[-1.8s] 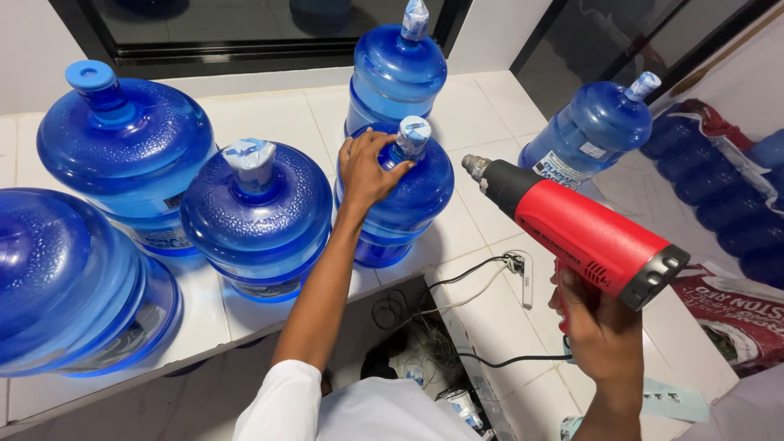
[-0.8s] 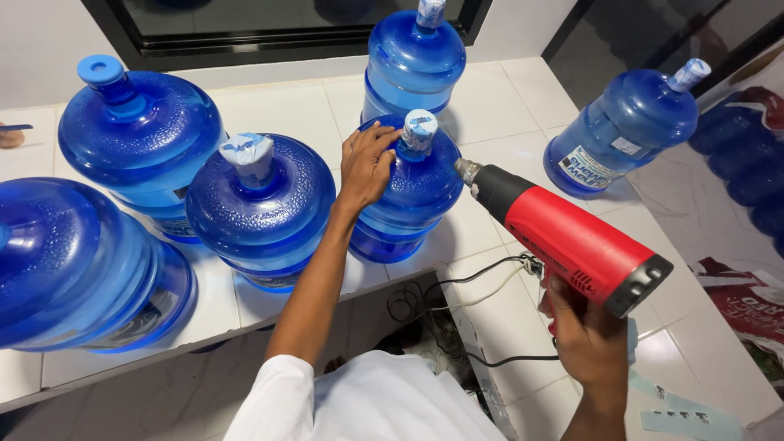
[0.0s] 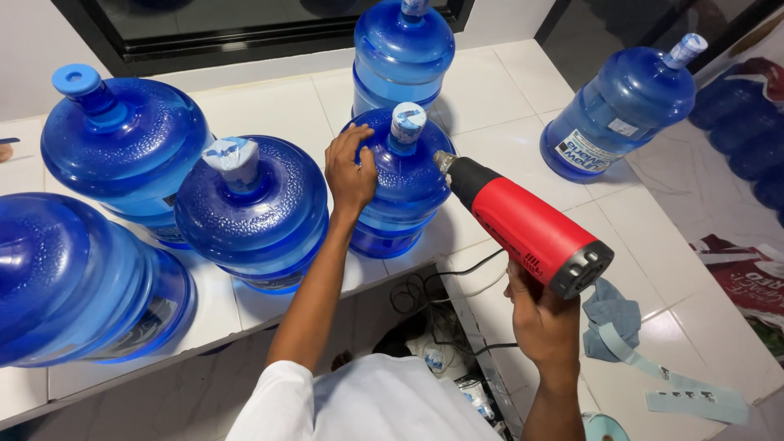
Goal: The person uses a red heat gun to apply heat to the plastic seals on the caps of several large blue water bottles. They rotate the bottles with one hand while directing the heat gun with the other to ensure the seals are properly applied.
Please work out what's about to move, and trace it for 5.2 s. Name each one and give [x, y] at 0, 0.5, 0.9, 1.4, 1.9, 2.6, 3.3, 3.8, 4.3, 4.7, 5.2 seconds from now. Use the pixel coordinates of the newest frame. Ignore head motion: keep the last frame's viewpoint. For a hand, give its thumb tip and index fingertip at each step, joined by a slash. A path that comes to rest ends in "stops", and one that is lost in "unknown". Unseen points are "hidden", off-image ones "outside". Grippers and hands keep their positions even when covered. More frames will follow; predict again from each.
red and black heat gun: [527, 229] [537, 237] [584, 219] [625, 249] [568, 221] [584, 202] [591, 211] [568, 182] [573, 174] [592, 176] [667, 190]
large blue water bottle: [396, 184] [397, 179] [414, 164] [435, 152] [437, 150] [468, 134] [486, 133] [481, 132] [481, 130] [491, 128] [518, 130]
left hand: [364, 152]/[374, 133] [396, 209]/[382, 174] [450, 200]/[433, 177] [526, 218]/[538, 214] [419, 195]/[424, 144] [498, 173]/[502, 144] [489, 170]/[488, 124] [484, 174]/[490, 123] [485, 173]/[491, 122] [512, 172]/[516, 126] [580, 185]/[598, 170]
right hand: [513, 266]/[513, 264] [529, 280]/[528, 282] [569, 249]/[556, 260] [598, 274]/[576, 289] [550, 255]/[542, 258] [569, 234]/[561, 240] [566, 242]/[580, 232] [546, 208]/[556, 202] [554, 194]/[550, 217] [578, 202]/[569, 221] [640, 214]/[625, 222]

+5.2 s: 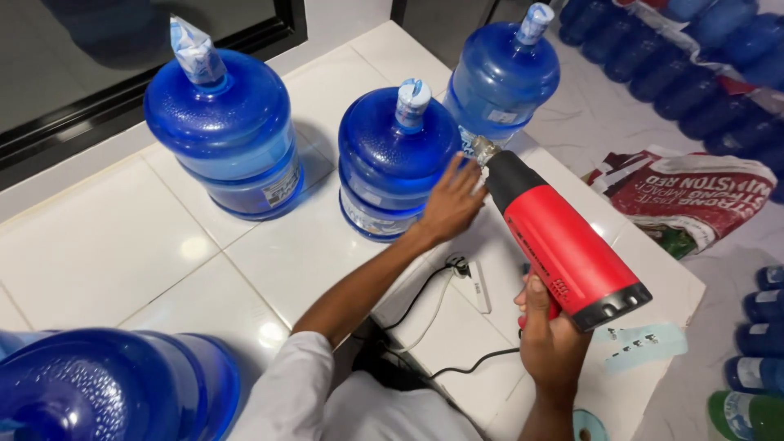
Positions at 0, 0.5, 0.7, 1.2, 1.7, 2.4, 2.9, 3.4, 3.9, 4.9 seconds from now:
red and black heat gun: [559, 239] [504, 230] [500, 225] [540, 199] [549, 193] [526, 184] [593, 225] [605, 276] [518, 288] [527, 253]
large blue water bottle: [396, 162] [393, 166] [394, 163] [419, 144] [424, 146] [424, 148] [430, 145] [422, 163] [412, 178] [421, 170]
left hand: [478, 202]/[489, 183] [406, 206]/[393, 148] [408, 202]/[394, 147] [484, 147]/[489, 123] [488, 163]/[497, 147] [476, 186]/[485, 174] [400, 85]/[393, 77] [407, 104]/[396, 91] [428, 214]/[373, 147] [465, 200]/[408, 172]
right hand: [540, 279]/[529, 282] [488, 275]/[489, 272] [486, 271]/[487, 272] [521, 240]/[520, 246] [530, 228]/[523, 242] [518, 207]/[517, 227] [577, 260]/[567, 264] [587, 312]/[571, 308] [499, 334]/[504, 327] [507, 290]/[501, 305]

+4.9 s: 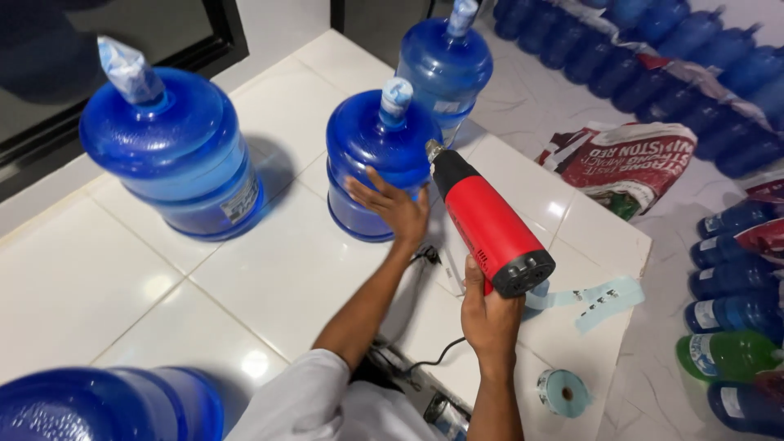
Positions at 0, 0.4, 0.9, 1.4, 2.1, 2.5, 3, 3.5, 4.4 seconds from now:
red and black heat gun: [486, 220] [499, 204] [511, 210] [535, 202] [546, 205] [556, 200] [600, 231] [573, 234] [623, 250]
large blue water bottle: [380, 163] [407, 157] [414, 162] [439, 147] [458, 146] [463, 142] [490, 140] [503, 141] [527, 145]
left hand: [427, 186]/[367, 166] [437, 251]/[422, 211] [417, 195]/[408, 142] [472, 177]/[458, 138] [437, 182]/[455, 131] [445, 180]/[455, 132] [540, 182]/[541, 182] [477, 179]/[503, 140] [590, 183]/[607, 166]
right hand: [474, 257]/[471, 274] [479, 240]/[475, 260] [497, 242]/[493, 260] [524, 240]/[522, 233] [527, 236]/[521, 245] [537, 228]/[526, 238] [576, 252]/[565, 263] [551, 261]/[548, 263] [590, 268]/[582, 275]

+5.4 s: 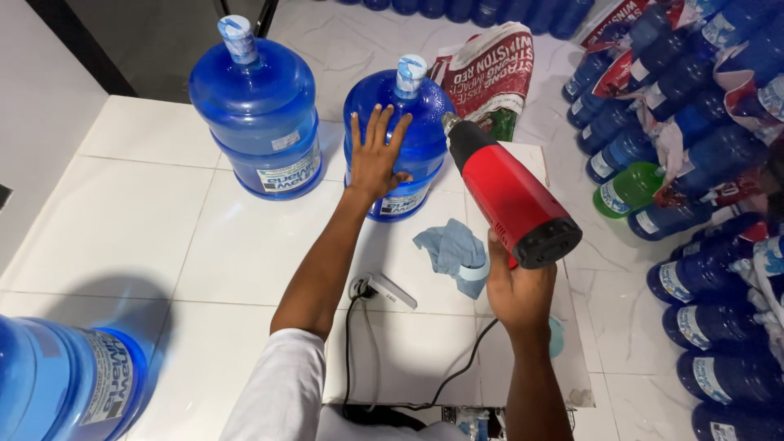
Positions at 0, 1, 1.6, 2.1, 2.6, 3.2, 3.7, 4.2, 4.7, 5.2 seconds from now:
red and black heat gun: [507, 190] [452, 162] [447, 156] [467, 167] [253, 254] [155, 272] [90, 287] [101, 288] [72, 327] [15, 355]
large blue water bottle: [397, 145] [381, 129] [376, 126] [342, 161] stops
large blue water bottle: [61, 380] [61, 380] [61, 380] [61, 380] outside outside outside outside outside outside
left hand: [408, 179]/[409, 114] [379, 167]/[376, 93] [376, 167]/[371, 92] [319, 207]/[310, 184] outside outside outside outside outside outside
right hand: [494, 230]/[511, 206] [439, 199]/[453, 180] [432, 196]/[450, 179] [451, 280]/[447, 281] [264, 329]/[258, 310] [173, 336]/[178, 323] [108, 362]/[122, 344] [124, 355]/[135, 339] [116, 379]/[126, 359] [75, 405]/[108, 384]

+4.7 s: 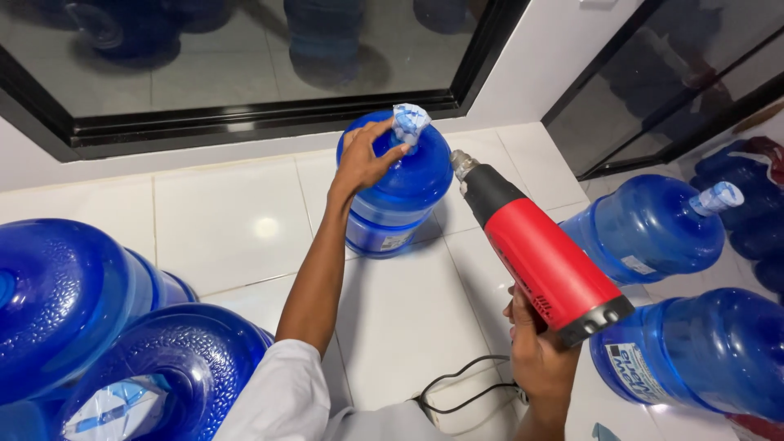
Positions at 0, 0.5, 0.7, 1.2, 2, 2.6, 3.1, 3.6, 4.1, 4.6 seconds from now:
red and black heat gun: [540, 252] [517, 235] [525, 233] [510, 244] [512, 255] [508, 266] [490, 258] [495, 256] [542, 260] [555, 268]
large blue water bottle: [391, 183] [388, 184] [389, 185] [388, 184] [391, 184] [392, 186] [393, 186] [395, 187] [412, 183] [427, 183]
left hand: [407, 147]/[397, 118] [407, 152]/[394, 125] [407, 152]/[394, 125] [407, 152]/[395, 127] [406, 152]/[394, 128] [380, 145]/[393, 128] [379, 147]/[392, 129] [373, 156]/[379, 143] [472, 211]/[474, 195] [460, 213]/[442, 154]
right hand: [520, 292]/[519, 286] [501, 280]/[505, 286] [507, 277]/[511, 282] [492, 285]/[506, 272] [493, 297]/[496, 301] [489, 306]/[505, 287] [475, 298]/[488, 278] [478, 289]/[489, 283] [525, 296]/[524, 294] [534, 304]/[535, 302]

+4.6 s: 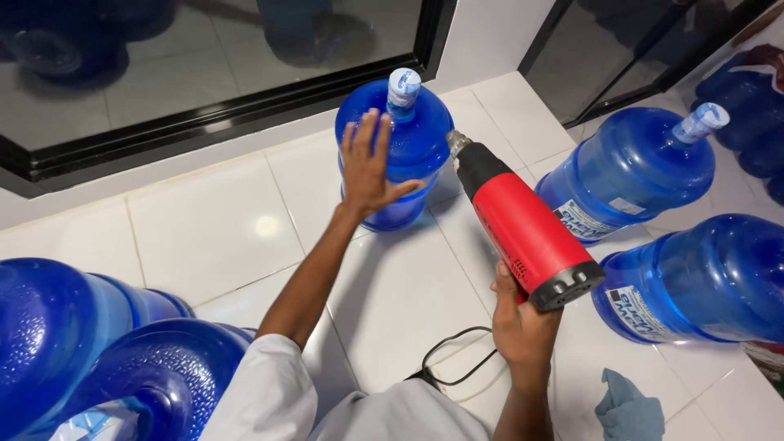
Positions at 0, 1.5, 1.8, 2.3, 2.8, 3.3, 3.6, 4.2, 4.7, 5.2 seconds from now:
red and black heat gun: [523, 223] [488, 184] [505, 212] [531, 253] [535, 233] [554, 215] [550, 212] [534, 214] [515, 220] [511, 218]
large blue water bottle: [391, 154] [406, 146] [402, 150] [395, 174] [402, 165] [414, 156] stops
left hand: [428, 181]/[397, 121] [439, 174]/[405, 129] [385, 87]/[382, 72] [382, 172]/[343, 137] [441, 198]/[368, 140] [444, 194]/[385, 134] [441, 195]/[386, 134] [437, 194]/[385, 134] [437, 195]/[386, 135] [429, 198]/[385, 136]
right hand: [504, 265]/[508, 262] [476, 215]/[487, 213] [492, 251]/[496, 251] [514, 298]/[521, 285] [513, 276]/[526, 263] [531, 249]/[522, 261] [533, 242]/[522, 256] [517, 249]/[509, 262] [498, 254]/[494, 267] [491, 253]/[489, 270]

